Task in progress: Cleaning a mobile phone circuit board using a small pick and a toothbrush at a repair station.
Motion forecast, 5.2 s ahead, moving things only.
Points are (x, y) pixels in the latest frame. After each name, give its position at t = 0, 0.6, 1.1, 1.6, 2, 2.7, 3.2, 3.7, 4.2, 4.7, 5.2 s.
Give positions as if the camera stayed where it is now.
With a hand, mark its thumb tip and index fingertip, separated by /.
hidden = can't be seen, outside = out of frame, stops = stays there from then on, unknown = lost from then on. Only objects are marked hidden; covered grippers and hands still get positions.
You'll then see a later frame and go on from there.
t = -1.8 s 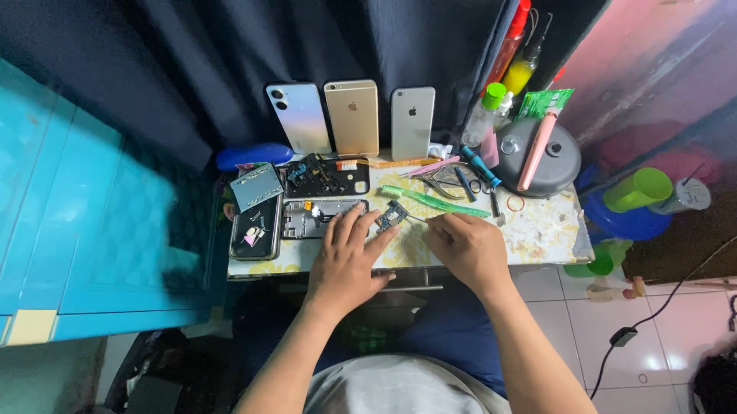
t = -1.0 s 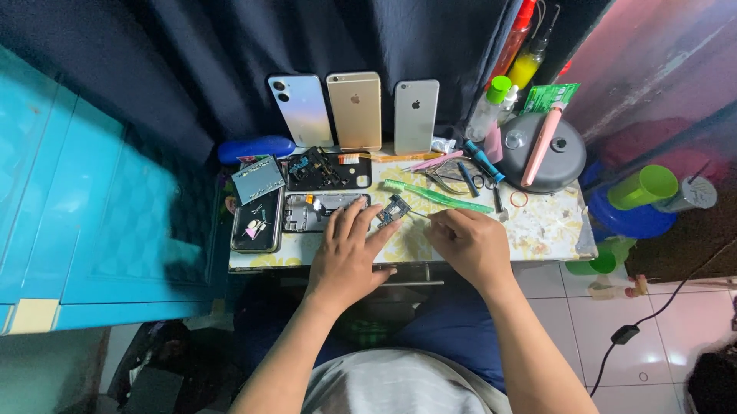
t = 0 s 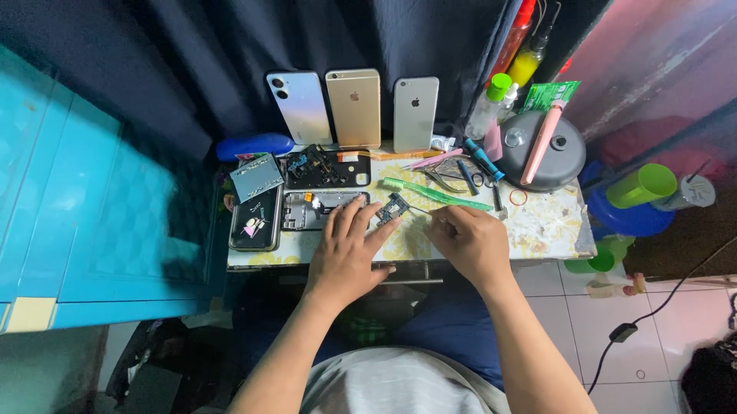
left hand: (389, 267)/(400, 221) (389, 268)/(400, 221) (389, 269)/(400, 222) (390, 269)/(397, 223) (390, 268)/(395, 224) (391, 269)/(395, 223) (390, 268)/(396, 223) (391, 268)/(396, 224) (390, 268)/(394, 224) (390, 269)/(394, 224) (415, 261)/(393, 215)

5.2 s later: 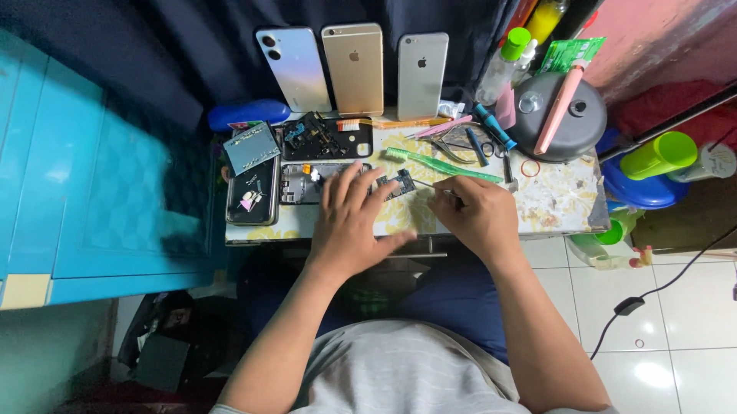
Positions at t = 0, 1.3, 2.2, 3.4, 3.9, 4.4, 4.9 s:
left hand: (419, 236)/(396, 187) (395, 194)/(389, 184) stops

